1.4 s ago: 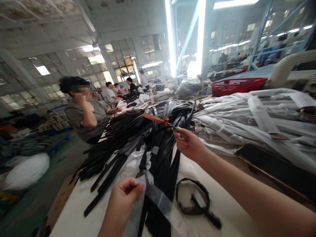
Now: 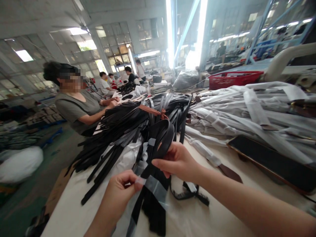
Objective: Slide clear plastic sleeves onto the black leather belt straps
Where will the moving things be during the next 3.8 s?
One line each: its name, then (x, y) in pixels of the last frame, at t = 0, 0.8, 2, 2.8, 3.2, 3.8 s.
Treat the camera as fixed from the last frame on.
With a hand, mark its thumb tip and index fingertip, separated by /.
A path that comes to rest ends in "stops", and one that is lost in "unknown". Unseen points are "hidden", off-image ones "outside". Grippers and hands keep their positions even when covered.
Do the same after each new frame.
black leather belt strap: (167, 137) (158, 152) (155, 157) (155, 166) (160, 171) (154, 164)
clear plastic sleeve: (152, 188) (142, 201) (138, 227) (151, 200) (145, 195) (142, 198)
left hand: (145, 181)/(139, 190) (149, 182)/(150, 191) (151, 189)/(154, 204) (151, 194)/(156, 212) (143, 191)/(151, 206) (145, 181)/(152, 199)
right hand: (152, 164)/(159, 166) (145, 166)/(146, 173) (146, 178)/(150, 175) (154, 154)/(162, 169) (149, 172)/(142, 168) (159, 141)/(167, 150)

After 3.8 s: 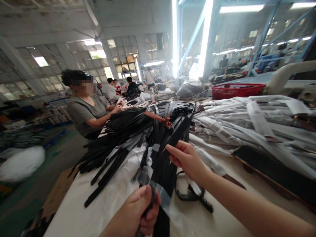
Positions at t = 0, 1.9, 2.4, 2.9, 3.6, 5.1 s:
clear plastic sleeve: hidden hidden hidden hidden (142, 173) outside
right hand: (166, 145)/(173, 155) (161, 232)/(143, 217) unknown

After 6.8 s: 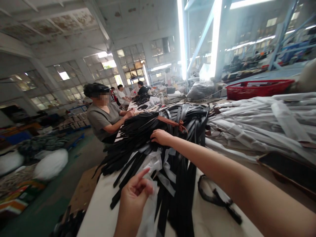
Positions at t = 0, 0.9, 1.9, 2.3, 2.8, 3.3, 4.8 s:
clear plastic sleeve: (149, 201) (157, 206) (160, 207) (167, 209) (138, 231) outside outside
black leather belt strap: (148, 146) (195, 162) (192, 161) (190, 163) outside outside (120, 221)
left hand: (154, 183)/(149, 170) (163, 189)/(154, 170) (165, 192)/(157, 173) (166, 197)/(165, 181) unknown
right hand: (152, 141)/(151, 140) (178, 183)/(183, 187) (180, 186)/(185, 190) (178, 202)/(182, 197) outside/(152, 236) outside/(140, 231) (153, 194)/(158, 198)

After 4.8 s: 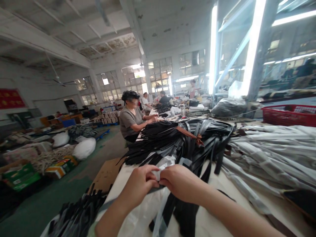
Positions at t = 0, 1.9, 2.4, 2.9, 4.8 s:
clear plastic sleeve: (114, 203) outside hidden hidden hidden
black leather belt strap: (143, 188) outside hidden hidden hidden
black leather belt strap: hidden hidden hidden (175, 151) (176, 169)
left hand: (154, 185)/(159, 172) outside unknown

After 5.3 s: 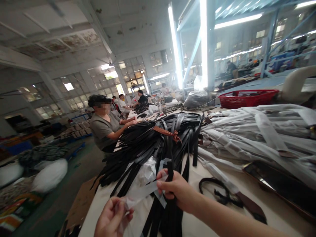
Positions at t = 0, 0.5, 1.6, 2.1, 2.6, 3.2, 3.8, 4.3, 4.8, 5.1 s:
black leather belt strap: (170, 174) (171, 175) (170, 173) (181, 186) (175, 168) (166, 181) (181, 154) (155, 164) (147, 198) (142, 204)
clear plastic sleeve: (138, 196) (151, 206) (140, 188) (142, 197) (141, 201) (136, 226) (121, 226) (122, 193) (90, 210) (69, 233)
left hand: (129, 197)/(123, 203) (143, 200)/(138, 186) (151, 189)/(145, 178) (151, 188)/(147, 177) (148, 187)/(145, 175) (153, 191)/(150, 178) (143, 184)/(143, 174) (141, 180)/(134, 189) (117, 187)/(120, 191) (120, 201)/(123, 201)
right hand: (157, 185)/(159, 179) (157, 182)/(165, 182) (157, 166)/(154, 170) (155, 179)/(155, 182) (158, 173)/(165, 175) (156, 183)/(163, 183) (162, 161)/(171, 164) (164, 166)/(175, 173) (150, 212)/(158, 215) (151, 207)/(153, 216)

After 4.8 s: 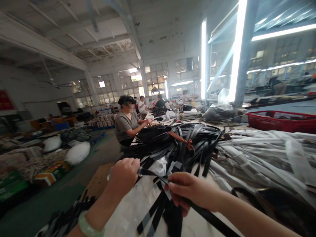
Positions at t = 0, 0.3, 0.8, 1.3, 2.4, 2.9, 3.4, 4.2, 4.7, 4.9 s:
black leather belt strap: (160, 180) (154, 185) (154, 191) (140, 183) outside hidden hidden hidden hidden hidden
clear plastic sleeve: (121, 174) (107, 185) (112, 185) (118, 188) outside hidden hidden hidden hidden hidden
clear plastic sleeve: hidden hidden hidden hidden hidden (175, 178) (167, 177) (230, 196) (210, 203) (151, 203)
left hand: (139, 166)/(140, 170) (138, 177)/(140, 179) (137, 185)/(140, 187) (154, 187)/(154, 189) outside unknown
right hand: (163, 185)/(167, 191) (162, 188)/(162, 195) (161, 199)/(164, 207) (160, 193)/(162, 200) unknown

